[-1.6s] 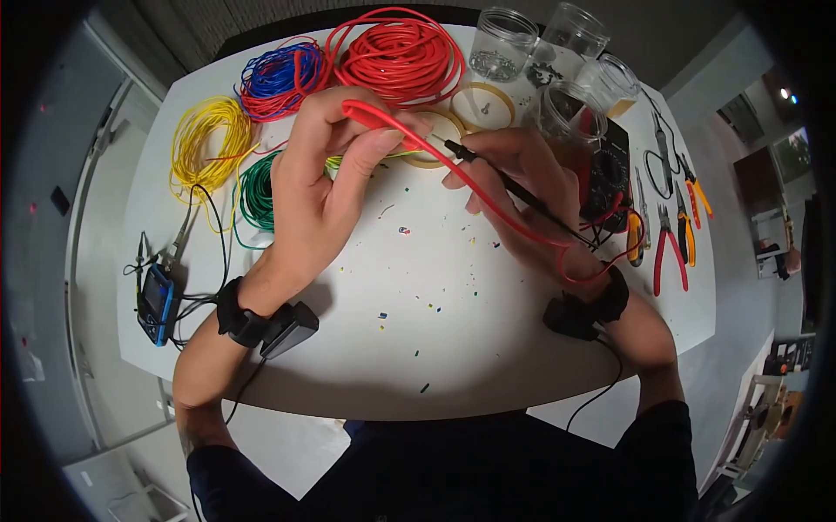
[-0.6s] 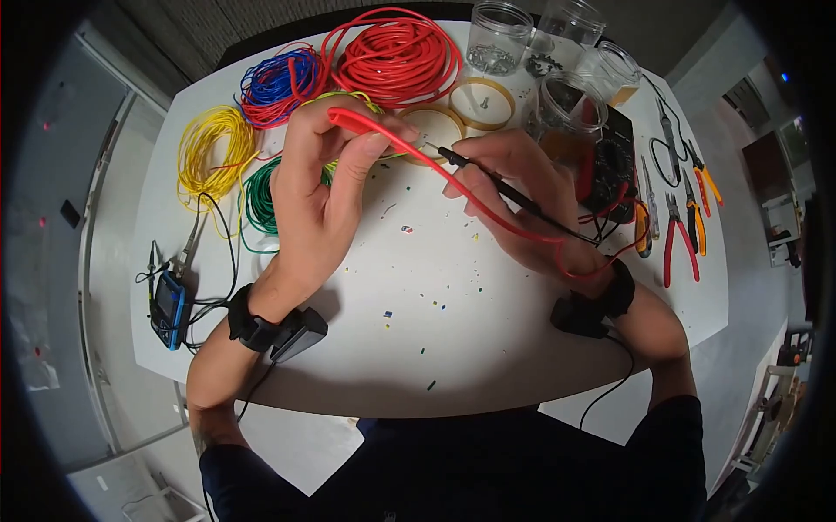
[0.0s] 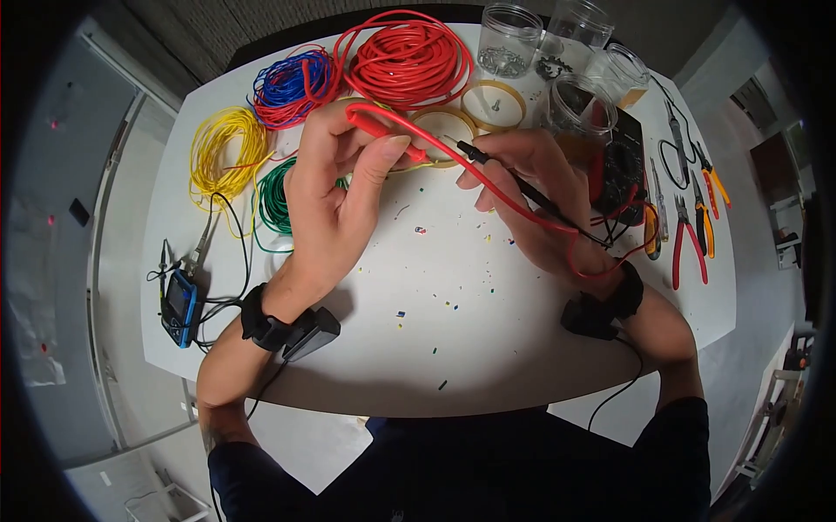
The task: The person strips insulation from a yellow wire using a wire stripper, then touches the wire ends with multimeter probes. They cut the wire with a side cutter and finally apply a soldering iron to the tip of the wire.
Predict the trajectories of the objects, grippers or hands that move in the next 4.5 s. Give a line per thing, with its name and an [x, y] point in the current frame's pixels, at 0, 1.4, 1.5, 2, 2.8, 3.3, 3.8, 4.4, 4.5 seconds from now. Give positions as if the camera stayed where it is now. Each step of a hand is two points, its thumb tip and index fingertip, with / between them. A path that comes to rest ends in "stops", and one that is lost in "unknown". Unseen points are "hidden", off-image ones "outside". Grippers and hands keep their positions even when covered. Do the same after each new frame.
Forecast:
black multimeter probe: [509, 176] [507, 187] [507, 188] [504, 197] [507, 201] [501, 198] stops
left hand: [387, 142]/[381, 126] [399, 148]/[388, 134] [400, 149]/[388, 134] [401, 149]/[392, 133] [401, 152]/[390, 128] [402, 146]/[395, 124] [408, 144]/[403, 133] [398, 142]/[391, 121] [395, 140]/[386, 118]
right hand: [486, 172]/[488, 151] [479, 189]/[483, 161] [477, 193]/[482, 164] [477, 198]/[484, 174] [477, 201]/[489, 180] [482, 207]/[493, 183] [483, 208]/[490, 183] [485, 205]/[501, 183] [486, 199]/[495, 175]

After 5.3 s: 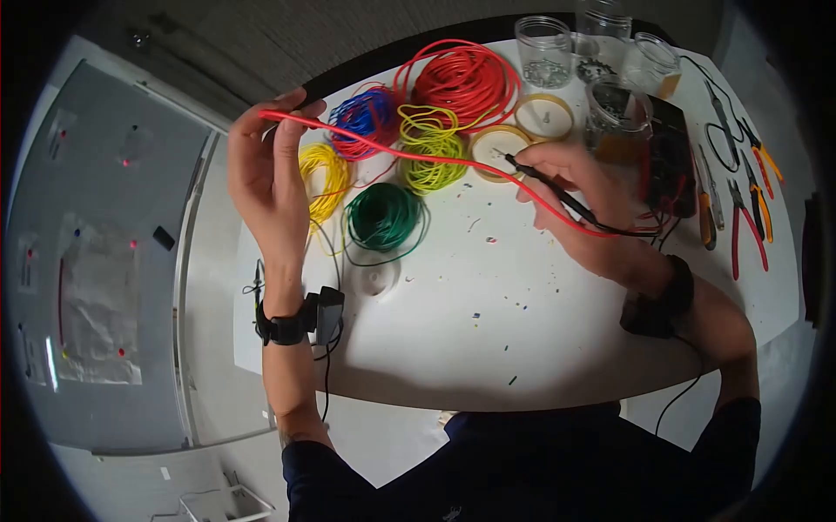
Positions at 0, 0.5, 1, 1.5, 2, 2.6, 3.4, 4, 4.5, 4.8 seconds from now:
red multimeter probe: [287, 117] [311, 155] [343, 170] [416, 171] [426, 131] [400, 138] [364, 153] [373, 159] stops
black multimeter probe: [551, 187] [484, 172] [456, 171] [476, 159] [509, 129] [483, 154] [408, 177] [411, 143] [390, 125] [394, 127]
left hand: [290, 122]/[285, 106] [313, 164]/[309, 153] [347, 174]/[342, 166] [403, 172]/[390, 151] [342, 143]/[330, 147] [350, 133]/[358, 132] [346, 144]/[373, 142] [356, 152]/[374, 145] [363, 154]/[381, 145] unknown
right hand: [528, 195]/[526, 161] [459, 197]/[447, 165] [426, 203]/[411, 160] [457, 168]/[429, 155] [472, 133]/[461, 112] [454, 157]/[432, 135] [406, 184]/[379, 172] [385, 149]/[372, 129] [366, 134]/[371, 120] [370, 136]/[373, 121]

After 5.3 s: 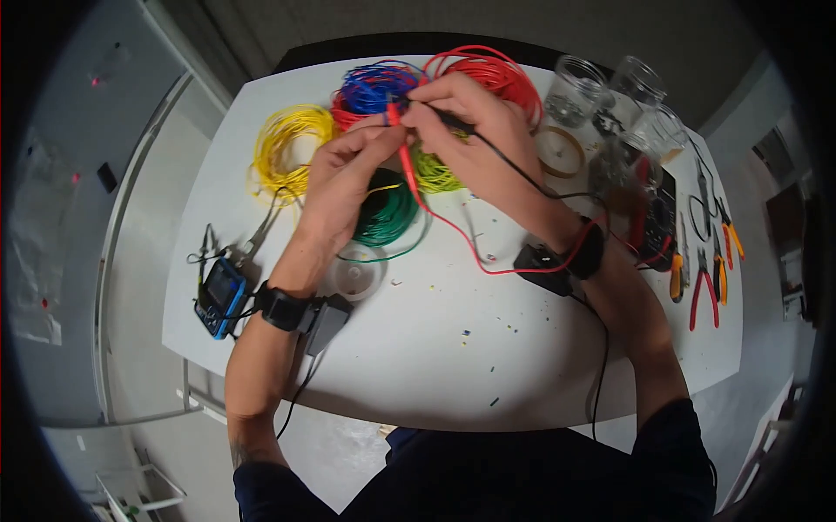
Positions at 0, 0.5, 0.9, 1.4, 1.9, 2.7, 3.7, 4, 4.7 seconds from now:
red multimeter probe: [401, 144] [391, 143] [385, 145] [387, 145] [335, 126] [287, 159] [307, 212] [307, 211] [311, 197]
black multimeter probe: [440, 116] [439, 117] [439, 121] [439, 116] [455, 104] [452, 93] [435, 125] [428, 130] [416, 141]
left hand: [396, 135]/[412, 136] [381, 133]/[396, 121] [372, 130]/[391, 119] [374, 132]/[388, 126] [326, 107]/[337, 109] [275, 143]/[289, 148] [308, 202]/[311, 179] [311, 197]/[318, 180] [312, 189]/[318, 164]
right hand: [418, 116]/[423, 106] [423, 114]/[434, 107] [421, 117]/[433, 109] [422, 116]/[428, 104] [425, 103]/[431, 86] [427, 98]/[424, 72] [403, 130]/[402, 112] [400, 137]/[398, 121] [391, 148]/[388, 134]

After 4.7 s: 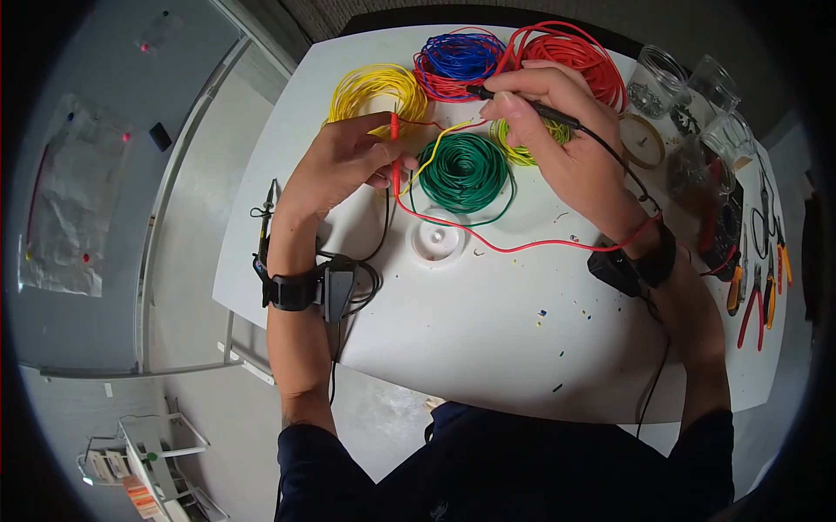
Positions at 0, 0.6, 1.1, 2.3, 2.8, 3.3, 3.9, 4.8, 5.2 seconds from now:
red multimeter probe: [396, 155] [415, 135] [432, 130] [392, 159] [386, 158] [397, 144] [382, 138] [411, 128] [429, 129]
black multimeter probe: [525, 107] [504, 116] [511, 111] [527, 113] stops
left hand: [400, 146]/[404, 122] [420, 133]/[424, 119] [435, 138]/[430, 100] [389, 138]/[379, 118] [386, 138]/[374, 117] [400, 127]/[396, 108] [378, 113]/[372, 103] [412, 109]/[427, 98] [425, 104]/[445, 95]
right hand: [499, 110]/[496, 96] [484, 125]/[475, 101] [492, 121]/[483, 98] [502, 113]/[502, 96] [501, 116]/[500, 99] [500, 121]/[498, 106] [497, 120]/[494, 101] [498, 121]/[495, 100] [499, 115]/[500, 93]

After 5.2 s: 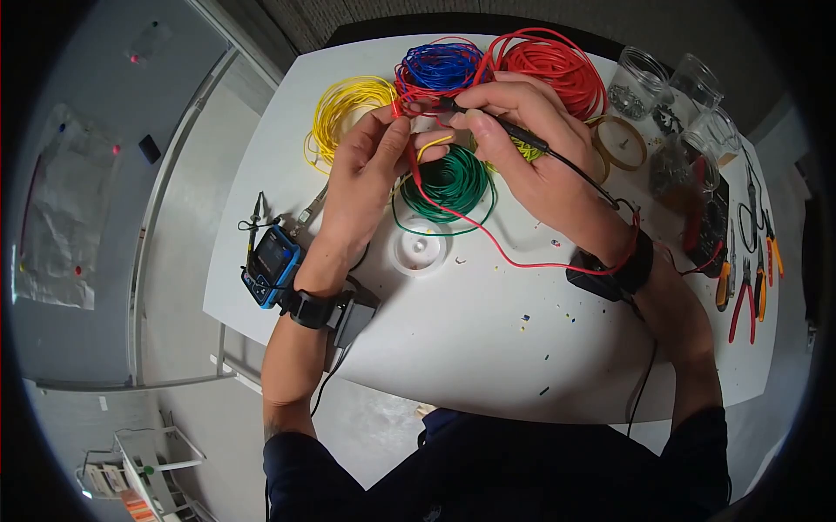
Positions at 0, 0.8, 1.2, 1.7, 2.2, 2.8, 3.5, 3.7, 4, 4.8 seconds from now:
red multimeter probe: [408, 141] [429, 146] [435, 151] [439, 156] [439, 154] [439, 155] [434, 151] [429, 154] stops
left hand: [402, 118]/[423, 107] [427, 133]/[418, 90] [431, 140]/[410, 104] [433, 148]/[414, 112] [433, 147]/[416, 113] [433, 146]/[419, 114] [421, 144]/[408, 112] [422, 143]/[409, 112] [414, 144]/[404, 113] [416, 143]/[401, 107]
right hand: [474, 126]/[473, 104] [482, 117]/[480, 91] [485, 122]/[480, 96] [480, 129]/[482, 120] [480, 129]/[479, 122] [475, 129]/[477, 122] [477, 138]/[486, 127] stops

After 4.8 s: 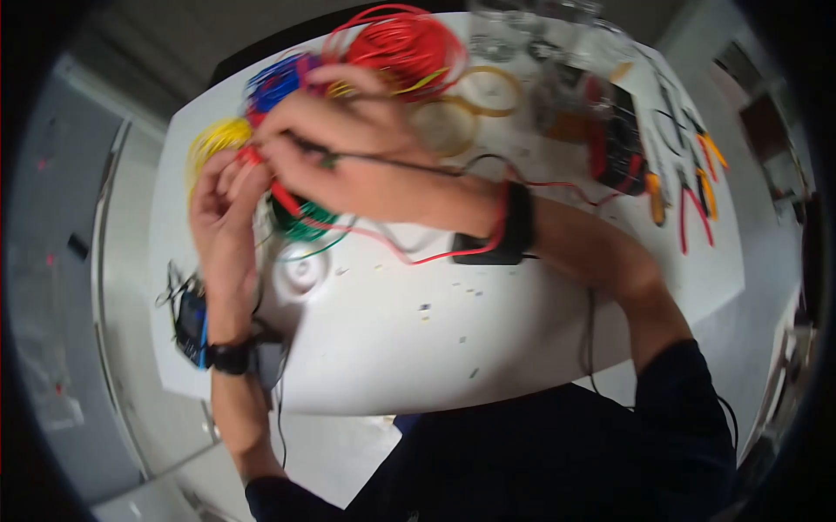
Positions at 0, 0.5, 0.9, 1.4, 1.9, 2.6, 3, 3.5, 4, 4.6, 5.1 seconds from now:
red multimeter probe: [270, 184] [216, 174] [175, 231] [254, 221] [281, 219] [282, 222] stops
black multimeter probe: [304, 145] [304, 133] [299, 131] [316, 116] [320, 122] [322, 143] [316, 151] [314, 152] [314, 156] [310, 155] [304, 157]
left hand: [256, 178]/[236, 148] [196, 169]/[186, 140] [150, 221]/[153, 196] [239, 203]/[243, 186] [272, 206]/[275, 184] [275, 211]/[274, 188] stops
right hand: [281, 147]/[282, 148] [270, 143]/[260, 124] [262, 143]/[252, 124] [276, 126]/[266, 119] [284, 119]/[278, 130] [284, 132]/[290, 156] [276, 143]/[286, 163] [277, 149]/[281, 166] [276, 158]/[277, 165] [279, 166]/[294, 165] [282, 171]/[299, 173]

